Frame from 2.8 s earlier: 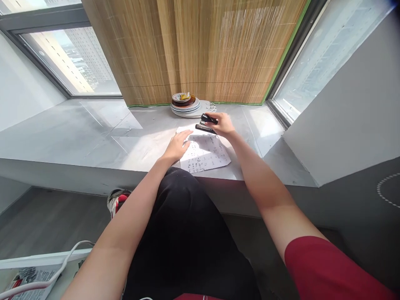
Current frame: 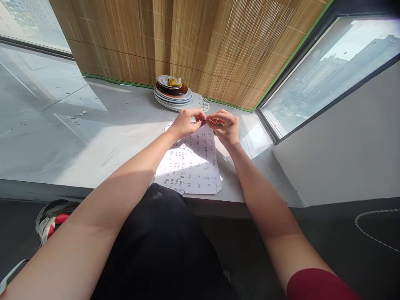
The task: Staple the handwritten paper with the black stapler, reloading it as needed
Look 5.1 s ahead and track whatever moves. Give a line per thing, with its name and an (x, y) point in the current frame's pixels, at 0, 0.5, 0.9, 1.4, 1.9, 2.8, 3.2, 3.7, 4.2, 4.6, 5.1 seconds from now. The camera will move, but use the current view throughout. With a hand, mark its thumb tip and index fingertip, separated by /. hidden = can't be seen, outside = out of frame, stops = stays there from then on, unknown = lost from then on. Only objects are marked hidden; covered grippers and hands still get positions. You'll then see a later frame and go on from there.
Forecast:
handwritten white paper: (191, 160) (190, 159) (190, 158) (198, 158) (203, 160) (203, 160) (202, 160) (205, 165) (203, 168) (203, 169) (203, 174)
left hand: (207, 123)/(205, 123) (206, 123)/(205, 123) (206, 121)/(206, 121) (212, 121)/(206, 120) (214, 123)/(205, 118) (214, 123)/(206, 118) (216, 121)/(207, 117) (214, 120)/(206, 118) (208, 123)/(205, 122) (206, 125)/(205, 123) (205, 126)/(202, 127)
right hand: (206, 119)/(205, 118) (206, 119)/(208, 122) (207, 119)/(205, 122) (209, 117)/(210, 124) (204, 120)/(207, 121) (203, 119)/(206, 121) (199, 120)/(200, 116) (200, 119)/(206, 121) (206, 120)/(208, 122) (203, 123)/(208, 125) (203, 130)/(208, 126)

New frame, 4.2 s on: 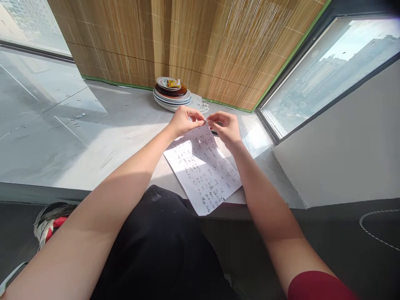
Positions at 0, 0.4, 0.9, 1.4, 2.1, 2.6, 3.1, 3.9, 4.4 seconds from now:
left hand: (207, 124)/(205, 123) (206, 126)/(205, 124) (205, 127)/(202, 128) (203, 124)/(202, 125) (198, 128)/(202, 130) (202, 137)/(205, 137) (201, 138)/(207, 138) (200, 137)/(205, 139) (200, 137)/(205, 135)
right hand: (206, 121)/(208, 122) (202, 124)/(207, 126) (203, 131)/(207, 127) (206, 127)/(210, 124) (211, 126)/(204, 120) (214, 125)/(208, 119) (214, 125)/(208, 119) (211, 124)/(205, 121) (207, 128)/(202, 128)

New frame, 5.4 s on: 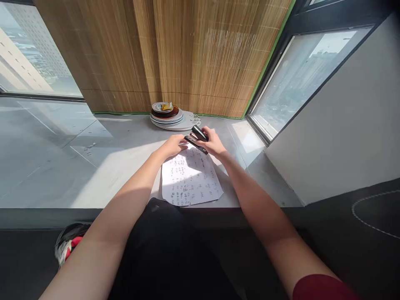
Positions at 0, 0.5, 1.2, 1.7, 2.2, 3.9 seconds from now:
black stapler: (198, 138) (189, 151) (191, 151) (212, 152) stops
left hand: (187, 147)/(190, 144) (177, 143)/(184, 139) (174, 134)/(177, 130) (166, 128)/(165, 123) (105, 120)/(112, 134) (171, 127)/(177, 133)
right hand: (197, 142)/(202, 136) (189, 154)/(188, 148) (189, 150)/(186, 147) (215, 134)/(215, 137) (176, 143)/(175, 139) (207, 146)/(216, 155)

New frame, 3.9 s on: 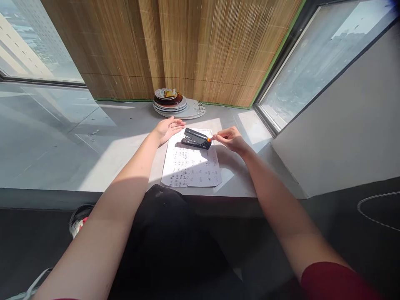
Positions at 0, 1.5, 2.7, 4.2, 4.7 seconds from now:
black stapler: (197, 139) (203, 128) (198, 142) (203, 134) (204, 134)
left hand: (175, 114)/(181, 121) (178, 124)/(183, 119) (169, 110)/(171, 112) (186, 117)/(190, 116) (189, 127)/(191, 123)
right hand: (211, 135)/(220, 144) (202, 134)/(199, 127) (208, 127)/(207, 119) (202, 137)/(199, 129) (204, 137)/(202, 130)

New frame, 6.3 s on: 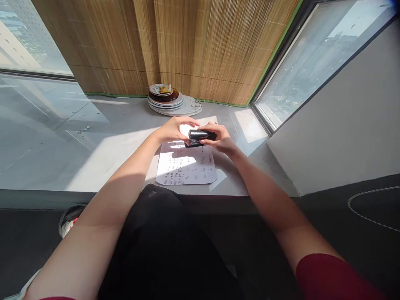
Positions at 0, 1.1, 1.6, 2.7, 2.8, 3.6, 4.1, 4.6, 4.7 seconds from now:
black stapler: (201, 137) (212, 128) (209, 128) (211, 126) (213, 125) (194, 130) (207, 143) (187, 148) (187, 148)
handwritten white paper: (186, 161) (189, 164) (190, 165) (188, 164) (189, 164) (130, 166) stops
left hand: (195, 143)/(201, 127) (191, 143)/(206, 136) (189, 142)/(206, 136) (186, 140)/(204, 136) (186, 140)/(204, 136) (176, 121)/(183, 117) (170, 120)/(177, 118) (164, 117)/(173, 114) (158, 117)/(168, 112)
right hand: (199, 141)/(197, 131) (215, 129)/(209, 118) (216, 127)/(207, 119) (218, 128)/(211, 118) (218, 128)/(215, 116) (197, 136)/(197, 128) (215, 131)/(217, 136) (206, 131)/(203, 130) (199, 131)/(197, 129)

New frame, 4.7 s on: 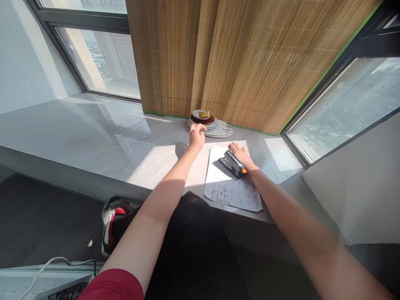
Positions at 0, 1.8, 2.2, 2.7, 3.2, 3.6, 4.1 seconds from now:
black stapler: (233, 164) (233, 164) (233, 164) (148, 152) (160, 144) (181, 158) (186, 156)
left hand: (200, 134)/(208, 131) (147, 136)/(156, 136) (135, 135)/(154, 134) (129, 142)/(146, 134) (125, 143)/(142, 135) (127, 144)/(137, 139) (126, 143)/(135, 141)
right hand: (231, 150)/(229, 148) (193, 146)/(192, 157) (189, 146)/(191, 156) (163, 152)/(160, 150) (164, 148)/(163, 145) (177, 149)/(180, 146) (175, 133)/(176, 134)

